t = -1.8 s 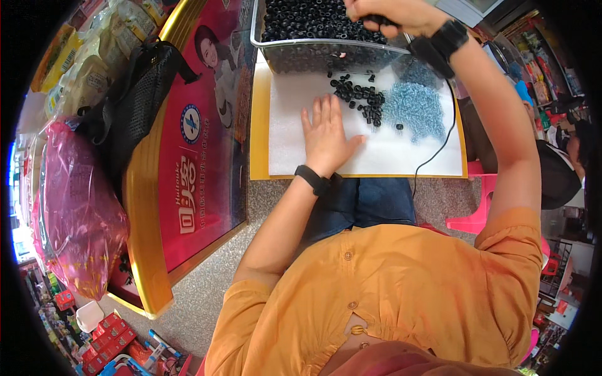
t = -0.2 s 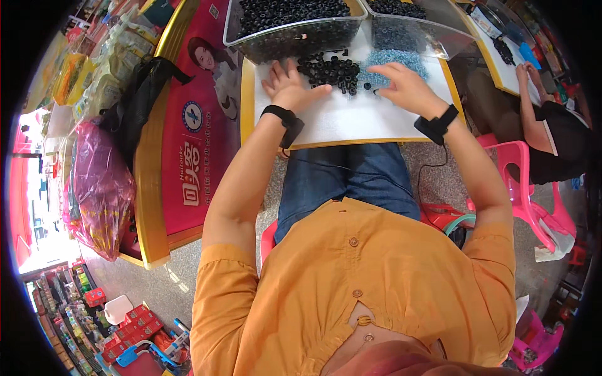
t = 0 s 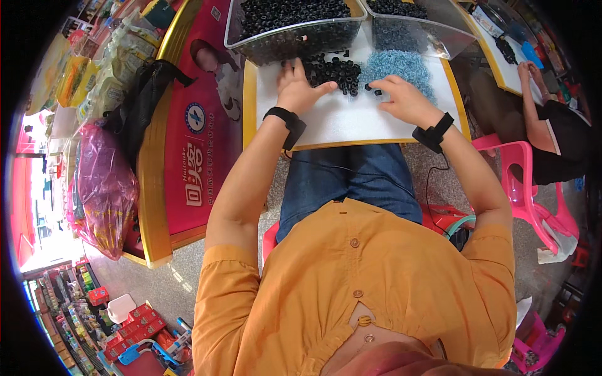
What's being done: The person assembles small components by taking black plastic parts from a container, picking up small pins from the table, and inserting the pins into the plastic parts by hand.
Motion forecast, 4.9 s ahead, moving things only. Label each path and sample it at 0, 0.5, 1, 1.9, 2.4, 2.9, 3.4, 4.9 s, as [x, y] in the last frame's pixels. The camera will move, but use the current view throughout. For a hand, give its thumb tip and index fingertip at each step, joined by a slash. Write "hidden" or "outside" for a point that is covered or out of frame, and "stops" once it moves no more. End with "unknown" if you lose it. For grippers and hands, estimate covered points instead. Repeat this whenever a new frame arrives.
handful of black plastic rings: hidden hidden hidden hidden hidden hidden [292, 22] [318, 78]
left hand: [332, 88]/[291, 58] [316, 74]/[297, 60] [321, 90]/[300, 71] [331, 108]/[311, 82] [333, 112]/[313, 86] [336, 115]/[318, 89] [335, 115]/[316, 89] [346, 104]/[302, 74]
right hand: [383, 103]/[371, 83] [398, 102]/[389, 88] [395, 106]/[390, 101] [343, 81]/[333, 72] [317, 3]/outside [282, 34]/[285, 14] [290, 32]/[289, 23] [323, 85]/[308, 75]

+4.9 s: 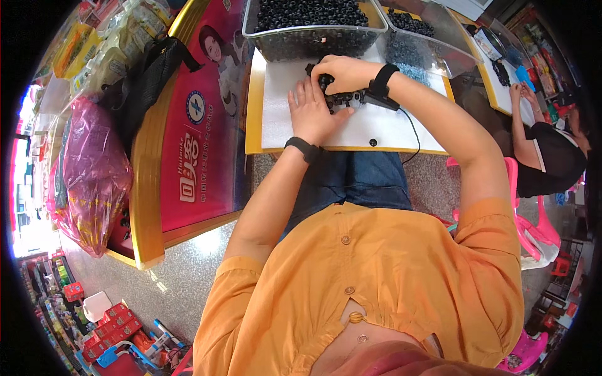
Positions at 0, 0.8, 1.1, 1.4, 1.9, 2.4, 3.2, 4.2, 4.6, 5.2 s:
black plastic ring: [373, 143] [363, 137] [359, 135] [355, 132] hidden hidden hidden hidden hidden hidden
handful of black plastic rings: hidden hidden hidden hidden hidden hidden hidden [308, 24] [336, 0] [326, 81]
left hand: [350, 110]/[309, 75] [347, 108]/[307, 75] [344, 110]/[319, 74] [343, 111]/[321, 77] [339, 112]/[308, 79] stops
right hand: [330, 89]/[316, 77] [348, 184]/[350, 174] [348, 183]/[348, 178] [355, 145]/[354, 135] [338, 93]/[338, 80] [367, 107]/[364, 97] [340, 59]/[331, 43] [311, 33]/[303, 29] [329, 5]/[326, 2] [333, 89]/[326, 86]

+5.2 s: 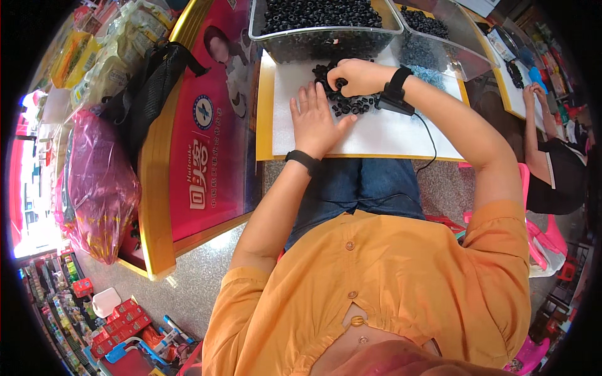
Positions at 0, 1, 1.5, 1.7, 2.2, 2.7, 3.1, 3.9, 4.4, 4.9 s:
right hand: [346, 92]/[339, 89] [352, 87]/[342, 76] [365, 92]/[356, 80] [385, 94]/[375, 82] [467, 141]/[467, 126] [462, 164]/[461, 151] [471, 206]/[472, 195] [454, 234]/[456, 225] [453, 222]/[453, 215] [451, 233]/[453, 226]

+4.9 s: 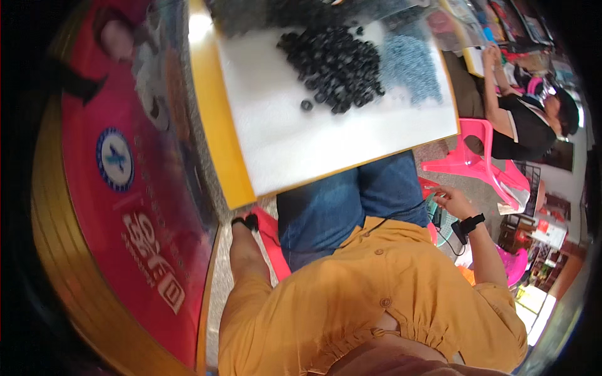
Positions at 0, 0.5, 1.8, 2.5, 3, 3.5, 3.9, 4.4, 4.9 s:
black plastic ring: hidden hidden [432, 173] [391, 155] [378, 145] [386, 152] [378, 145] [367, 135] [361, 131]
left hand: [244, 191]/[248, 192] [232, 185]/[236, 186] [427, 180]/[438, 167] [392, 167]/[395, 148] [383, 156]/[381, 137] [392, 162]/[387, 147] [392, 160]/[385, 146] [372, 144]/[365, 130] [367, 140]/[358, 124]
right hand: [435, 198]/[434, 190] [428, 188]/[427, 182] [447, 165]/[426, 171] [403, 108]/[396, 108] [384, 88]/[382, 83] [405, 156]/[403, 150] [401, 164]/[401, 154] [391, 123]/[381, 115] [348, 93]/[337, 87]

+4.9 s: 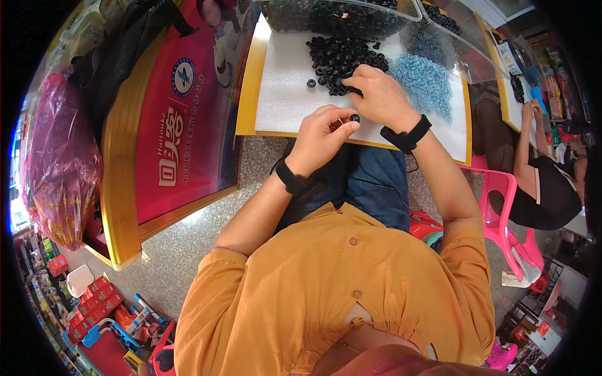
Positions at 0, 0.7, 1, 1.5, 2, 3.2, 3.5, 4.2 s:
black plastic ring: [355, 118] [359, 120] [368, 129] [376, 140] [380, 148] [380, 154] stops
small light blue pin: hidden [369, 118] [376, 129] hidden hidden hidden hidden hidden
left hand: [356, 126]/[354, 114] [359, 128]/[359, 112] [367, 138]/[369, 121] [373, 149]/[380, 132] [374, 158]/[387, 140] [377, 163]/[384, 144] [377, 164]/[386, 143] [375, 164]/[389, 148]
right hand: [355, 91]/[349, 86] [374, 120]/[373, 113] [384, 133]/[381, 123] [390, 139]/[380, 128] [395, 142]/[376, 145] [389, 159]/[389, 149] [390, 160]/[390, 151] [395, 156]/[372, 150]

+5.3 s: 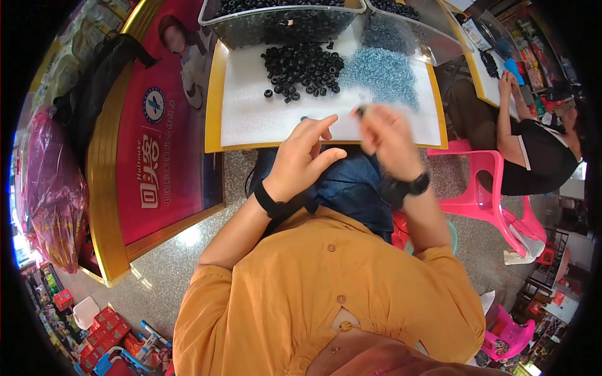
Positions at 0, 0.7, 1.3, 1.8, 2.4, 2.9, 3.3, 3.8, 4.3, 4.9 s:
black plastic ring: [304, 118] [305, 119] [307, 120] [306, 122] [304, 121] [309, 123] [307, 124] [316, 131] [314, 129] [324, 133]
left hand: [343, 154]/[342, 125] [325, 136]/[325, 123] [310, 125]/[311, 112] [308, 125]/[310, 115] [307, 125]/[308, 116] [308, 127]/[309, 110] [311, 124]/[310, 110] [316, 134]/[319, 124] [316, 134]/[316, 124] [329, 142]/[326, 127]
right hand: [373, 107]/[360, 111] [359, 69]/[358, 64] [353, 108]/[351, 102] [349, 107]/[348, 98] [363, 99]/[360, 94] [343, 96]/[336, 92] [346, 98]/[341, 95] [349, 102]/[345, 98] [350, 117]/[349, 111] [336, 132]/[333, 126]

